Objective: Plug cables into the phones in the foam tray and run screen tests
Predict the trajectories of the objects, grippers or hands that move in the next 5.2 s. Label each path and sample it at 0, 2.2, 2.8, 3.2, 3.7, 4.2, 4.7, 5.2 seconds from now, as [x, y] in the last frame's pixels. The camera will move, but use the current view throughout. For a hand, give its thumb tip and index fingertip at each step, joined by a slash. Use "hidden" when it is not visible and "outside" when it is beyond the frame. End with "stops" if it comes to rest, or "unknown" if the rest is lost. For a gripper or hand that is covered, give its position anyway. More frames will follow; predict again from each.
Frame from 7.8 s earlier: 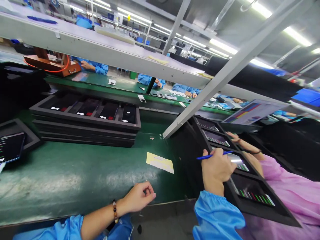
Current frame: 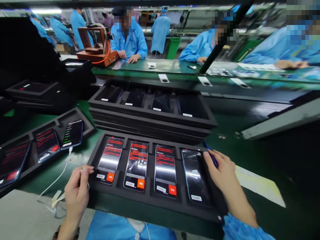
black foam tray of phones: [151, 171] [148, 177] stops
smartphone: [110, 159] [103, 176] stops
smartphone: [137, 165] [136, 169] [131, 168] [124, 170] [127, 184] [128, 182] stops
smartphone: [166, 171] [164, 188] [160, 192] stops
white cable: [147, 231] hidden hidden hidden outside outside outside outside
left hand: [86, 169]/[92, 174] [100, 161]/[101, 173] [90, 169]/[100, 178] [89, 172]/[100, 180] [77, 183]/[89, 189] [122, 216]/[137, 227] [117, 208]/[131, 218] [120, 209]/[127, 226]

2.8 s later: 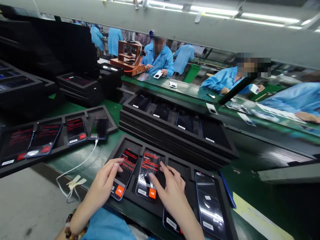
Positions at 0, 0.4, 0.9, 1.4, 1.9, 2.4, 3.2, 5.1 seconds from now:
smartphone: [149, 175] [144, 174] [143, 189] stops
left hand: [118, 164]/[120, 174] [116, 166]/[120, 177] [107, 173]/[113, 182] [139, 217]/[147, 235] [136, 208]/[142, 223] [139, 210]/[139, 230] [138, 208]/[141, 226] [129, 228]/[130, 228]
right hand: [152, 175]/[157, 164] [150, 169]/[155, 161] [149, 183]/[156, 172] [144, 161]/[145, 155] [145, 161]/[143, 158] [140, 183]/[141, 157] [142, 190]/[141, 160] [135, 197]/[137, 162]

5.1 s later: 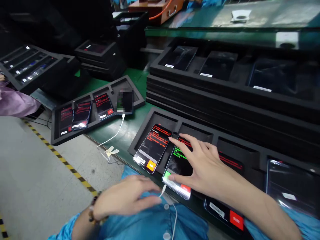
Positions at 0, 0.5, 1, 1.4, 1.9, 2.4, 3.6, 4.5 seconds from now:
white cable: [110, 139] [110, 139] [110, 139] [110, 139] [112, 141] [110, 156] [118, 165] [119, 158]
left hand: [164, 204]/[165, 201] [129, 117]/[125, 105] [128, 108]/[121, 96] [127, 108]/[122, 99] [124, 116]/[125, 116] [128, 120]/[127, 122] [149, 176]/[147, 187] [140, 166]/[143, 169]
right hand: [169, 173]/[170, 139] [172, 174]/[174, 140] [175, 173]/[175, 139] [177, 171]/[176, 140] [174, 177]/[175, 139] [163, 175]/[166, 139] [185, 146]/[181, 134] [158, 132]/[156, 125]

